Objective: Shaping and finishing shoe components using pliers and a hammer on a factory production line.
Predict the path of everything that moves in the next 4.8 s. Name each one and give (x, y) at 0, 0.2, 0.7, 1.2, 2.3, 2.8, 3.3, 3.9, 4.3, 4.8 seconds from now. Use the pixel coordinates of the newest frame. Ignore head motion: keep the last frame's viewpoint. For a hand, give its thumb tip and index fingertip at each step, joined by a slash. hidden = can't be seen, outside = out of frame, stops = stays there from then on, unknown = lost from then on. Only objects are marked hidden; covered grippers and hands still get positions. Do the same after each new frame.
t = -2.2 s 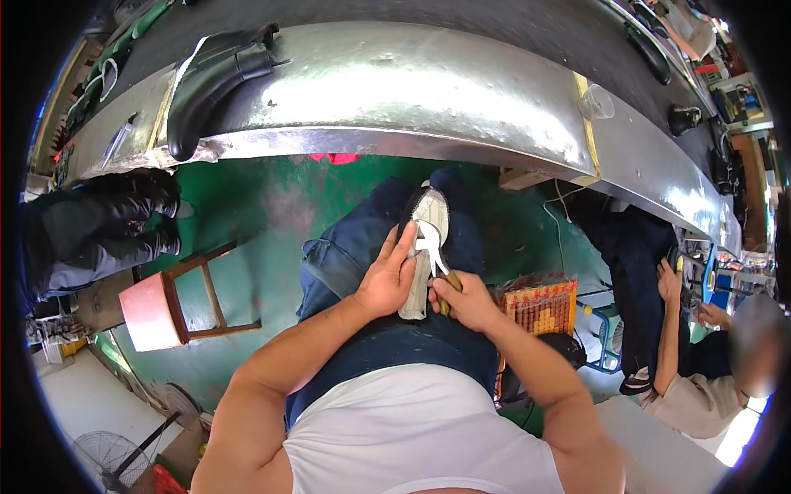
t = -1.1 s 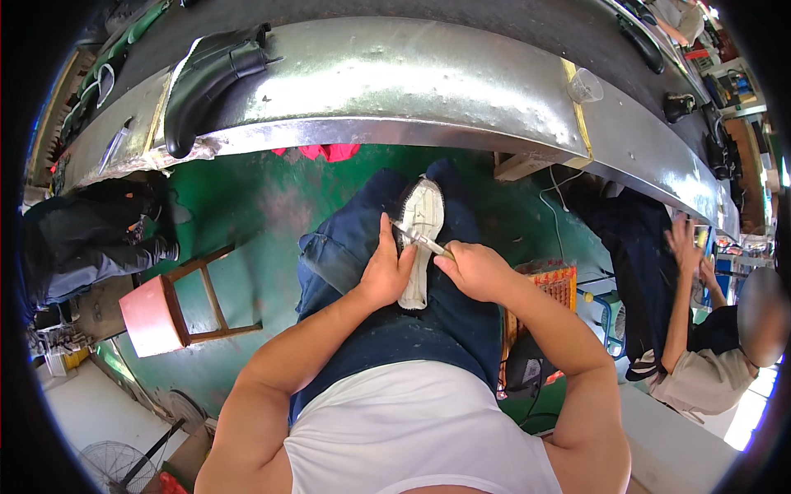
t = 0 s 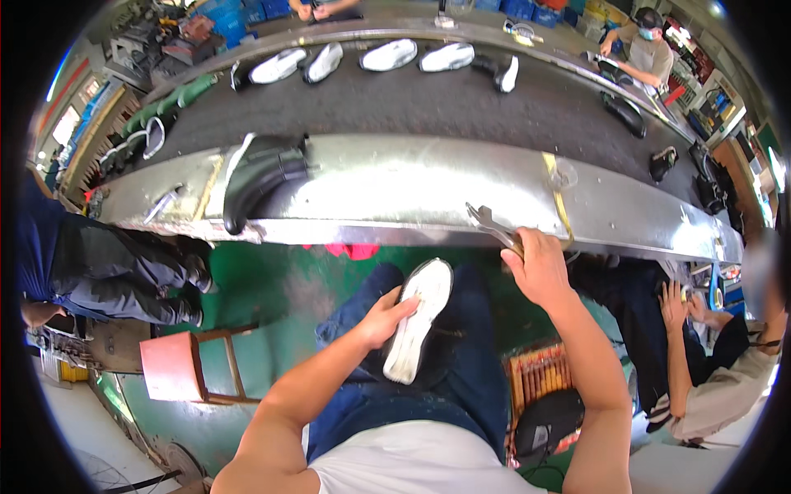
metal lasting pliers: (497, 230) (489, 198) (488, 198) (490, 196) (489, 184) (488, 191) (471, 303) (419, 331) (426, 339) (428, 313)
black ankle boot on last: (418, 319) (390, 228) (376, 97) (387, 90) stops
black ankle boot on last: (260, 175) (260, 175) (260, 175) (272, 165) (394, 294) (422, 335) (391, 332) (392, 338) (397, 339) (402, 336)
left hand: (417, 297)/(420, 289) (391, 214)/(390, 194) (402, 130)/(392, 106) (279, 154)/(262, 132) (381, 342)/(361, 295) (454, 311)/(444, 282) (393, 313)/(391, 277) (390, 315)/(391, 290) (396, 318)/(397, 292) (398, 315)/(402, 283)
right hand: (503, 252)/(519, 235) (498, 210)/(513, 194) (494, 216)/(509, 197) (495, 212)/(513, 194) (496, 200)/(513, 185) (496, 206)/(514, 191) (468, 333)/(462, 332) (425, 357)/(428, 357) (439, 361)/(445, 353) (432, 337)/(434, 327)

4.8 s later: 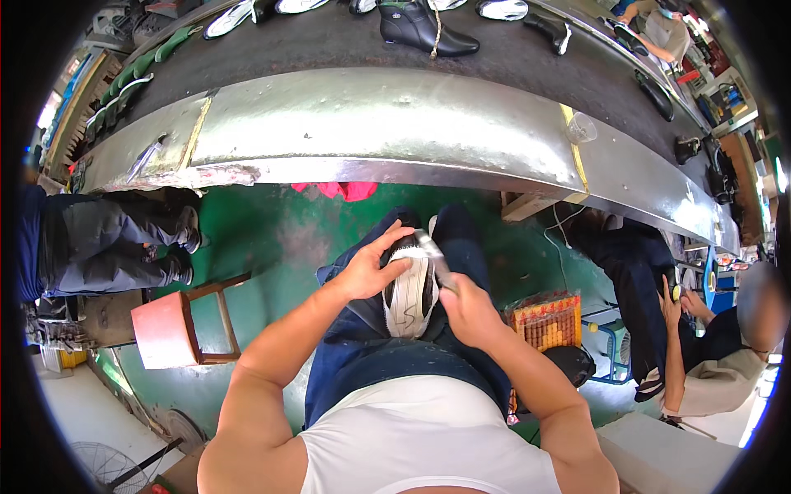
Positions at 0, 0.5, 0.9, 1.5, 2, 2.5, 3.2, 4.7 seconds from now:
metal lasting pliers: (439, 263) (465, 262) (457, 269) (471, 221) (480, 230) (445, 280) (485, 312) (452, 298)
black ankle boot on last: (408, 287) (415, 286) (426, 282) (391, 247) (354, 220) (346, 227) (369, 277) (439, 285)
left hand: (405, 264)/(410, 229) (395, 295)/(389, 265) (422, 325)/(399, 268) (335, 239)/(348, 225) (300, 200)/(329, 194) (304, 211)/(328, 203) (315, 267)/(361, 251) (427, 316)/(401, 276)
right hand: (444, 289)/(444, 278) (438, 295)/(452, 281) (434, 307)/(440, 287) (444, 321)/(445, 240) (455, 285)/(464, 242) (472, 332)/(455, 316) (505, 342)/(497, 345) (483, 317)/(478, 295)

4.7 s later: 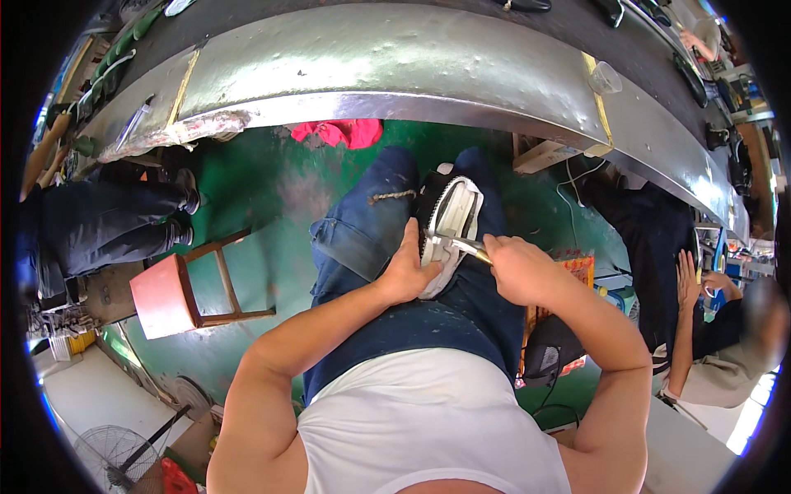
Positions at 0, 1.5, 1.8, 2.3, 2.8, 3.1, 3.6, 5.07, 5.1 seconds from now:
metal lasting pliers: (462, 245) (456, 200) (458, 212) (514, 226) (505, 238) (479, 256) (491, 260) (489, 253) (487, 252)
black ankle boot on last: (447, 231) (439, 230) (439, 231) (452, 199) (449, 232) (455, 235) (461, 244) stops
left hand: (434, 265)/(407, 221) (435, 237)/(438, 202) (435, 264)/(421, 217) (418, 246)/(421, 184) (447, 241)/(431, 195) (430, 238)/(431, 228) (439, 253)/(438, 242) (438, 237)/(437, 227) (436, 230)/(436, 216)
right hand: (495, 267)/(491, 243) (471, 212)/(475, 213) (470, 230)/(481, 235) (522, 240)/(505, 250) (501, 270)/(499, 265) (491, 291)/(484, 285) (499, 290)/(498, 276) (512, 280)/(524, 281) (511, 281)/(525, 282)

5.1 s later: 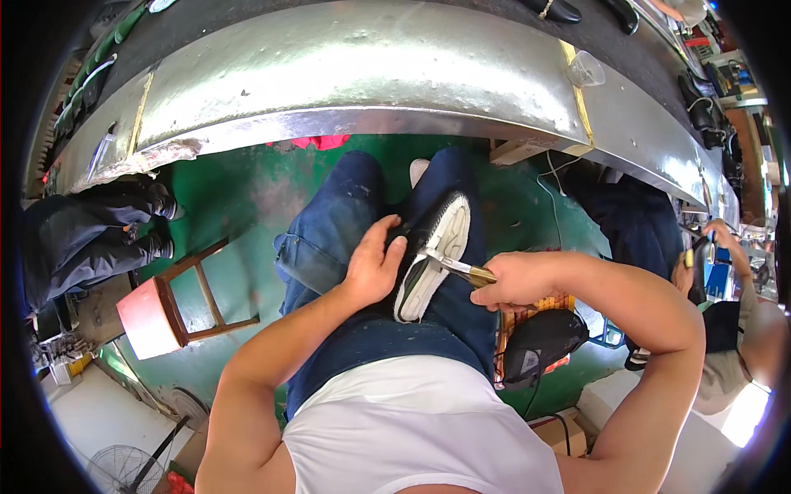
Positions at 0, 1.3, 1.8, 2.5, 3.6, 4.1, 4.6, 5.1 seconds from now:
metal lasting pliers: (455, 266) (464, 249) (449, 247) (474, 223) (449, 280) (448, 294) (466, 247) (518, 109)
black ankle boot on last: (431, 256) (432, 242) (426, 236) (425, 239) (419, 238) (427, 244) (421, 238) (417, 134)
left hand: (402, 241)/(402, 225) (429, 256)/(413, 204) (415, 245)/(407, 201) (419, 242)/(426, 207) (426, 242)/(409, 200) (411, 287)/(392, 227) (430, 248)/(404, 205) (350, 103)/(435, 108)
right hand: (480, 297)/(497, 294) (474, 286)/(476, 283) (447, 266)/(446, 276) (480, 238)/(480, 254) (465, 306)/(473, 300) (465, 306)/(476, 303) (477, 273)/(479, 272) (522, 137)/(537, 131)

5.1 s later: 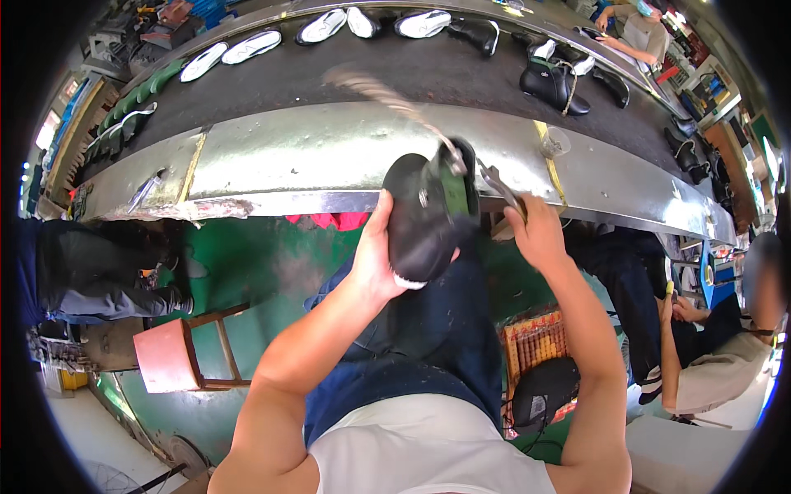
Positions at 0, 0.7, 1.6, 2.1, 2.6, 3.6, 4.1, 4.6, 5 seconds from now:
metal lasting pliers: (502, 190) (480, 144) (464, 160) (478, 185) (478, 175) (474, 153) (498, 151) (482, 154) (471, 216)
black ankle boot on last: (428, 214) (427, 134) (560, 90) stops
black boot with white insole: (423, 23) (423, 23) (423, 23) (458, 18) (436, 45) (333, 138) (435, 312) (443, 316) (404, 319)
black boot with white insole: (366, 22) (366, 22) (366, 22) (414, 9) (398, 23) (268, 117) (276, 119) stops
left hand: (380, 192)/(439, 196) (431, 186)/(393, 142) (469, 96)/(476, 68) (427, 35)/(400, 30) (392, 71)/(364, 64) (339, 159)/(309, 115) (434, 306)/(408, 274) (431, 266)/(432, 255) (372, 287)/(375, 260)
right hand: (506, 212)/(519, 205) (491, 162)/(506, 153) (475, 183)/(490, 164) (491, 208)/(507, 183) (489, 198)/(503, 176) (483, 169)/(496, 154) (503, 170)/(518, 156) (477, 173)/(498, 154) (480, 244)/(493, 219)

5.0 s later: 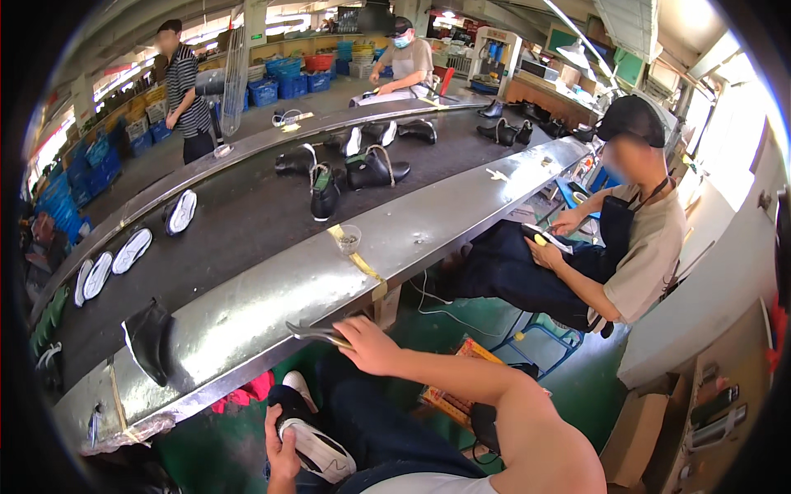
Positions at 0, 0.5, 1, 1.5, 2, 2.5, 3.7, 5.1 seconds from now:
metal lasting pliers: (319, 335) (347, 430) (336, 419) (340, 419) (349, 419) (336, 403) (355, 404) (362, 422)
black boot with white insole: (311, 442) (298, 443) (299, 439) (316, 445) (311, 441) (311, 439) (338, 431) (342, 425)
left hand: (289, 430)/(278, 409) (292, 431)/(273, 406) (295, 425)/(279, 402) (307, 426)/(291, 405) (300, 421)/(286, 405) (310, 439)/(285, 404) (345, 452)/(314, 418) (327, 430)/(336, 422)
right hand: (341, 350)/(337, 326) (372, 450)/(361, 447) (349, 432)/(347, 425) (358, 432)/(355, 420) (380, 435)/(383, 432) (352, 434)/(354, 417) (368, 437)/(358, 425) (392, 418)/(394, 412)

